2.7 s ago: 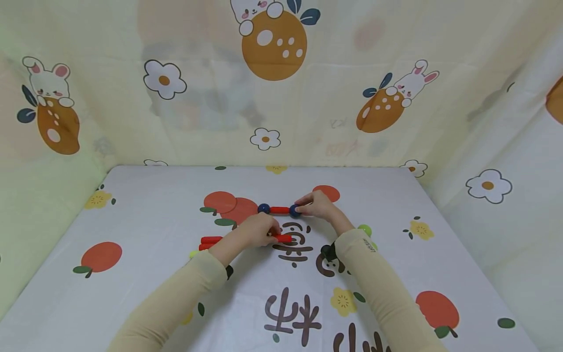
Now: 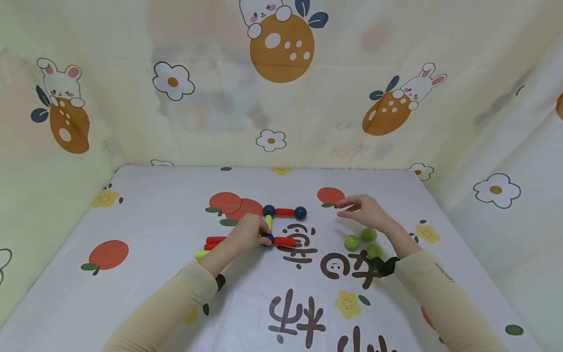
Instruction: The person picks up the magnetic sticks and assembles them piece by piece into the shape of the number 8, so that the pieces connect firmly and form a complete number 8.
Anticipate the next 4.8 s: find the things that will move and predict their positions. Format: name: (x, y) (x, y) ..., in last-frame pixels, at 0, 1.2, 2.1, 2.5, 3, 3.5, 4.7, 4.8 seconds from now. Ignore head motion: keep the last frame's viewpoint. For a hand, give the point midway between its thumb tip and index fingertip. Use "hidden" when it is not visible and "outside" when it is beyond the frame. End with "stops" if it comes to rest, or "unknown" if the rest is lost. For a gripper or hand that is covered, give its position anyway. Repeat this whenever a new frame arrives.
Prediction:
green magnetic ball: (369, 235) (367, 234) (331, 225) (318, 230) (307, 235) (301, 238) stops
right hand: (345, 209) (370, 228) (336, 221) (325, 226) (315, 231) stops

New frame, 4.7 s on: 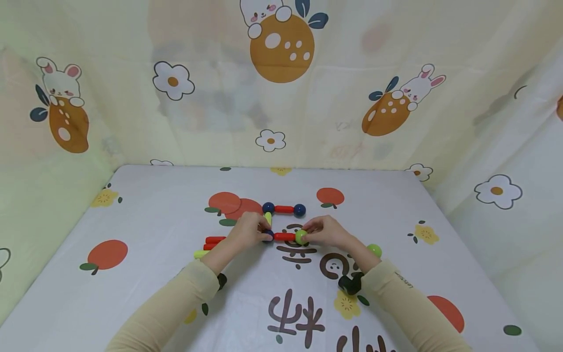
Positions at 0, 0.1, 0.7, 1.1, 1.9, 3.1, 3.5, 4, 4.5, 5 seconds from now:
red magnetic stick: (216, 240) (216, 240) (216, 240) (220, 240) (220, 238) (260, 216) (275, 220) (289, 221) (296, 221) (299, 221)
left hand: (282, 231) (281, 230) (250, 225) (233, 235) (231, 236) (271, 216) (285, 213) (298, 219) (305, 221) (308, 224)

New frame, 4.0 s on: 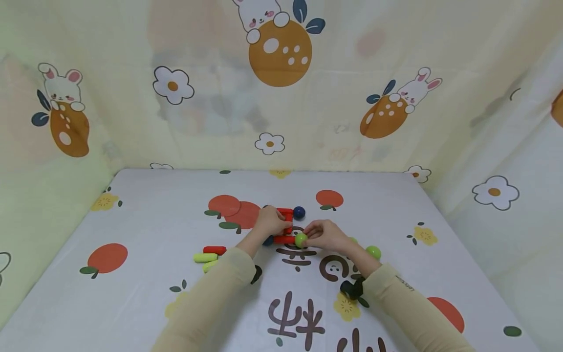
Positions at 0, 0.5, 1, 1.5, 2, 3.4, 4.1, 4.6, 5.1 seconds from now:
red magnetic stick: (289, 223) (295, 223) (299, 223) (299, 224) (300, 226) (297, 218) stops
left hand: (297, 221) (304, 223) (308, 226) (308, 224) (293, 223) (275, 228) (267, 223) (244, 232) (231, 247)

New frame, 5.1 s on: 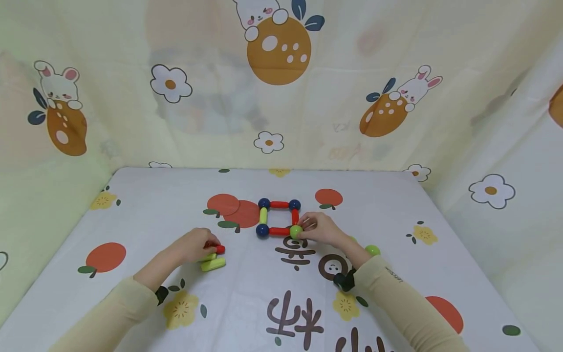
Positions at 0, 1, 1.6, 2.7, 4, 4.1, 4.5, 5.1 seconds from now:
red magnetic stick: (216, 249) (233, 245) (252, 251) (261, 247) stops
left hand: (230, 247) (247, 241) (264, 245) (271, 242) (269, 227) (270, 227) (271, 226) (276, 226)
right hand: (306, 229) (306, 229) (306, 229) (305, 229) (324, 223) (328, 223) (342, 224) (350, 236)

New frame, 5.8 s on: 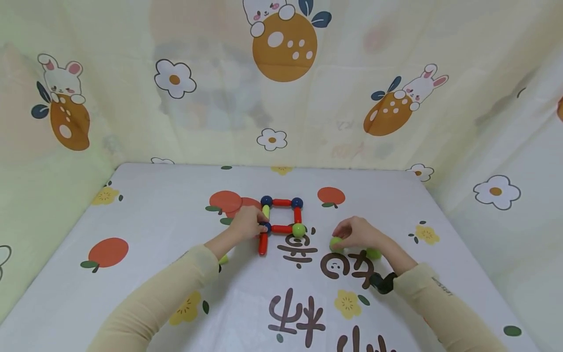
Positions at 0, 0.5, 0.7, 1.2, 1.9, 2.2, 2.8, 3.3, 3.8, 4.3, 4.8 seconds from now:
green magnetic ball: (336, 244) (316, 249) (307, 252) (284, 260) (264, 264) stops
right hand: (341, 240) (322, 244) (313, 247) (292, 255) (275, 258) (273, 256) (273, 255) (281, 247) (297, 229) (307, 223) (307, 225)

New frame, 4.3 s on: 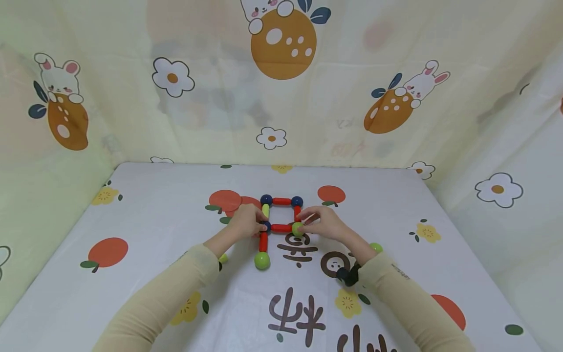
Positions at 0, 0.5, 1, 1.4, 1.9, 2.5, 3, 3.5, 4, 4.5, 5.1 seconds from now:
yellow-green magnetic stick: hidden hidden hidden (207, 253) (207, 253) (207, 252) (209, 248) (233, 238) (275, 242) (282, 258) (281, 260)
left hand: (278, 223) (278, 223) (276, 222) (266, 214) (230, 232) (217, 252) (218, 249) (241, 239) (282, 242) (289, 257) (285, 260)

